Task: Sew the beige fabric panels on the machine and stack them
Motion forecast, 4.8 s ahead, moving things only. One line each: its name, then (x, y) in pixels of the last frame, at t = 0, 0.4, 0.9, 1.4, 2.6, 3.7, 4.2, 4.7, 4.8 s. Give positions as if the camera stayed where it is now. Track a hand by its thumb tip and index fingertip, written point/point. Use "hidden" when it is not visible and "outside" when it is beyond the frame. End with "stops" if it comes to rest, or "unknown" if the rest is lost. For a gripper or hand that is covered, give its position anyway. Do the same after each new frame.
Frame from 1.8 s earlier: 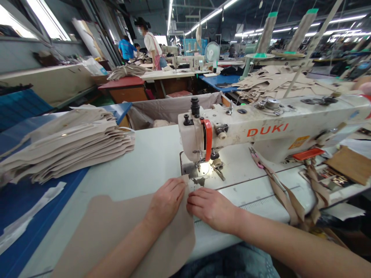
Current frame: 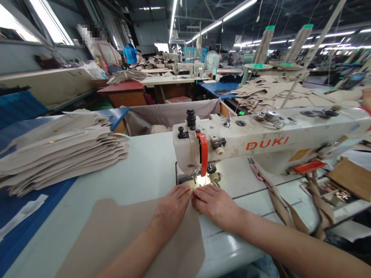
beige fabric panel: (139, 238) (143, 229) (144, 222) (146, 219) (142, 224) stops
left hand: (188, 196)/(196, 194) (191, 190)/(199, 188) (192, 184)/(198, 186) (192, 183)/(197, 186) (189, 187)/(195, 186) (190, 181)/(196, 182) (192, 184)/(196, 184) stops
right hand: (195, 204)/(196, 205) (196, 201)/(197, 199) (197, 192)/(197, 194) (197, 191)/(199, 194) (196, 199)/(198, 199) (210, 166)/(215, 175) (211, 166)/(215, 174) (211, 165)/(214, 173) (211, 167)/(212, 176)

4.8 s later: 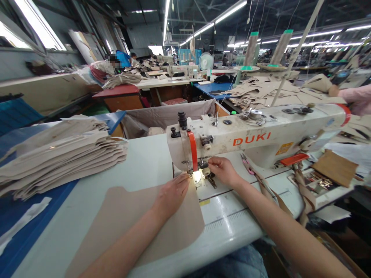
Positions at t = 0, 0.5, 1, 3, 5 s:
beige fabric panel: (143, 222) (145, 221) (146, 219) outside hidden
right hand: (205, 164)/(206, 172) (193, 193)/(194, 195) (192, 193)/(193, 193) (176, 214)/(173, 223) unknown

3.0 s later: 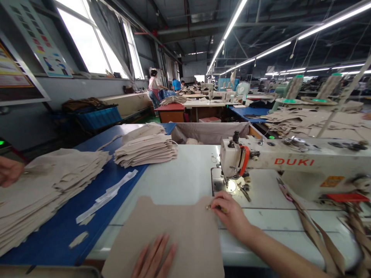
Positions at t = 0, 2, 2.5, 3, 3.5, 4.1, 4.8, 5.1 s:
beige fabric panel with zipper: hidden hidden outside outside (172, 227) (178, 211) (181, 213) (181, 213)

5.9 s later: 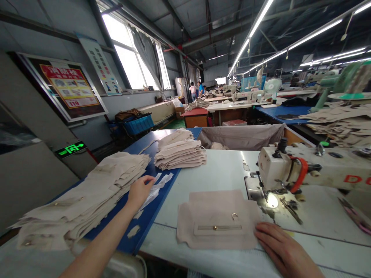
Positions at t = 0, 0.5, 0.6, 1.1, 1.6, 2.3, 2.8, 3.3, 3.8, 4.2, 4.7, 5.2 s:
beige fabric panel with zipper: (217, 219) (211, 216) (210, 215) (212, 214) (213, 213) (213, 212) (213, 214) (216, 209) (222, 201) (223, 198) (223, 198) (223, 194)
small white label: (157, 178) (244, 204) (239, 203) (239, 202) (242, 206) (242, 206) (242, 207) (242, 202) (246, 193) (247, 191) (246, 190) (245, 185)
left hand: (153, 180)/(153, 181) (239, 207)/(243, 210) (244, 208)/(247, 214) (250, 214)/(255, 218) (254, 215)/(259, 220) (254, 217)/(261, 219) (254, 217)/(261, 219) (258, 213)/(265, 212) (264, 203)/(268, 202) (265, 202)/(270, 200) (265, 202)/(269, 199) (261, 197)/(266, 197)
right hand: (262, 245)/(253, 235) (259, 249)/(251, 232) (262, 250)/(253, 232) (265, 246)/(257, 232) (267, 245)/(258, 231) (268, 245)/(258, 232) (269, 229)/(262, 225) (267, 215)/(267, 216) (270, 203)/(269, 207) (270, 200)/(270, 205) (270, 204)/(271, 208) (271, 204)/(271, 208)

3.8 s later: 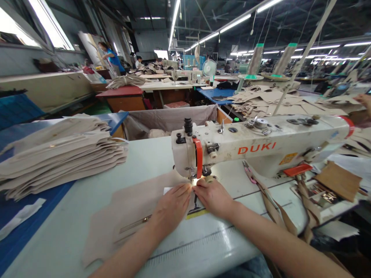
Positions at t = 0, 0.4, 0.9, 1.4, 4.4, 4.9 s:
beige fabric panel with zipper: (141, 213) (142, 209) (142, 208) (144, 202) hidden hidden
small white label: (171, 190) (172, 187) (172, 187) (171, 181) hidden hidden

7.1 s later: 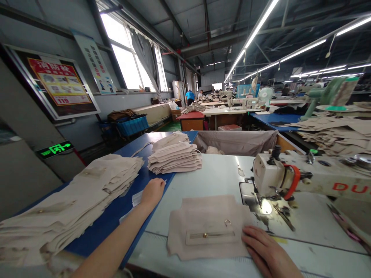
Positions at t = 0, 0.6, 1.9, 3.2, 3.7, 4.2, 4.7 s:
beige fabric panel with zipper: (210, 226) (210, 226) (206, 221) (206, 219) (216, 207) stops
small white label: (165, 181) (159, 176) (231, 210) (233, 210) (240, 198) stops
left hand: (162, 183)/(165, 186) (158, 177)/(158, 179) (245, 218)/(249, 222) (249, 226)/(253, 217) (256, 213)/(259, 205) stops
right hand: (248, 250)/(239, 239) (247, 249)/(239, 240) (258, 275)/(249, 239) (258, 223)/(257, 223) (265, 209)/(264, 212) stops

